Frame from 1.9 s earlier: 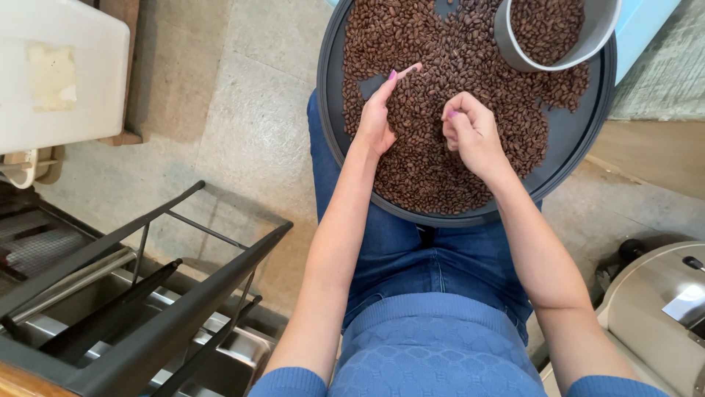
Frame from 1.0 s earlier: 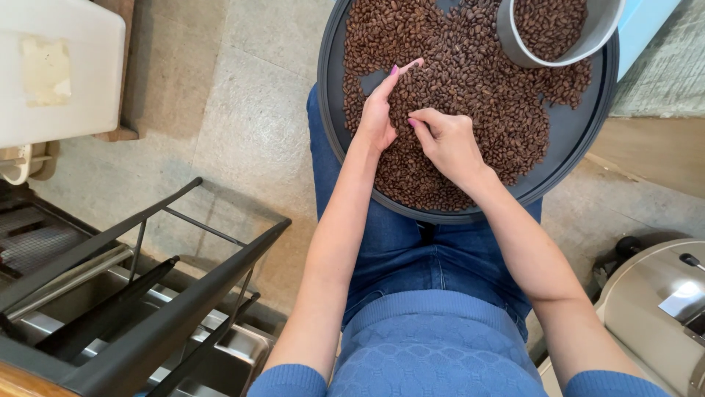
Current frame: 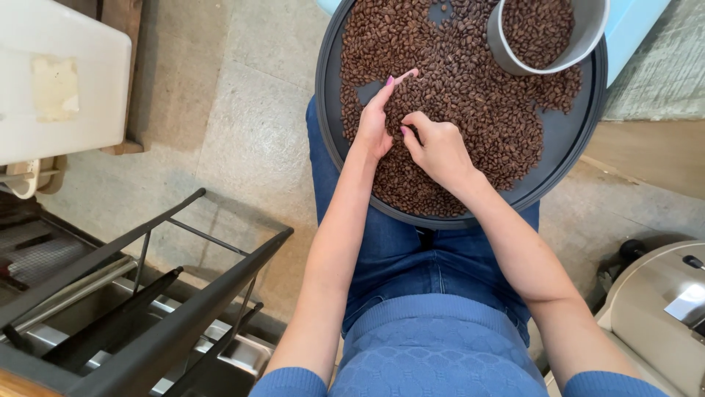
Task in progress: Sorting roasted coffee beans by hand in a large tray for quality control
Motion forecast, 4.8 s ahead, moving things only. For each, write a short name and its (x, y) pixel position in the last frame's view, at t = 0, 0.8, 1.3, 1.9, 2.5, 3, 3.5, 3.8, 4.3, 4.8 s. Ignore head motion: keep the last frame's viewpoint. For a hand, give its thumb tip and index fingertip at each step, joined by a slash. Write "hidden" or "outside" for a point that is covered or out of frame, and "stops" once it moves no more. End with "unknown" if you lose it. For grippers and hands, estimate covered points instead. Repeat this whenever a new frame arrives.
right hand: (408, 132)/(408, 125) (513, 33)/(525, 3) (449, 132)/(473, 96) (446, 132)/(454, 105) (437, 118)/(436, 107) (458, 101)/(451, 88) (459, 77)/(457, 81) (545, 19)/(547, 18) (438, 116)/(432, 106) (447, 106)/(446, 101)

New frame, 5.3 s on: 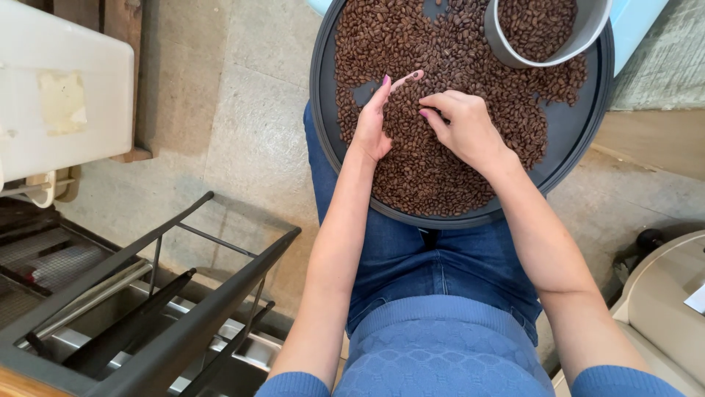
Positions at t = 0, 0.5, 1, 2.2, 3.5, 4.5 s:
right hand: (427, 114)/(423, 103) (548, 16)/(545, 16) (504, 75)/(497, 66) (404, 152)/(403, 141) (521, 41)/(517, 37) (404, 150)/(394, 131)

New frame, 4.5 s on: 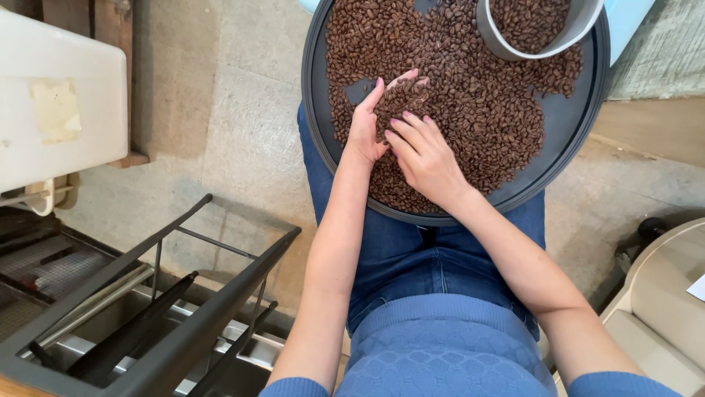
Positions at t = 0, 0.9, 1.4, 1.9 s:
right hand: (399, 150)/(389, 131) (442, 108)/(440, 101) (434, 96)/(433, 92) (532, 49)/(525, 31)

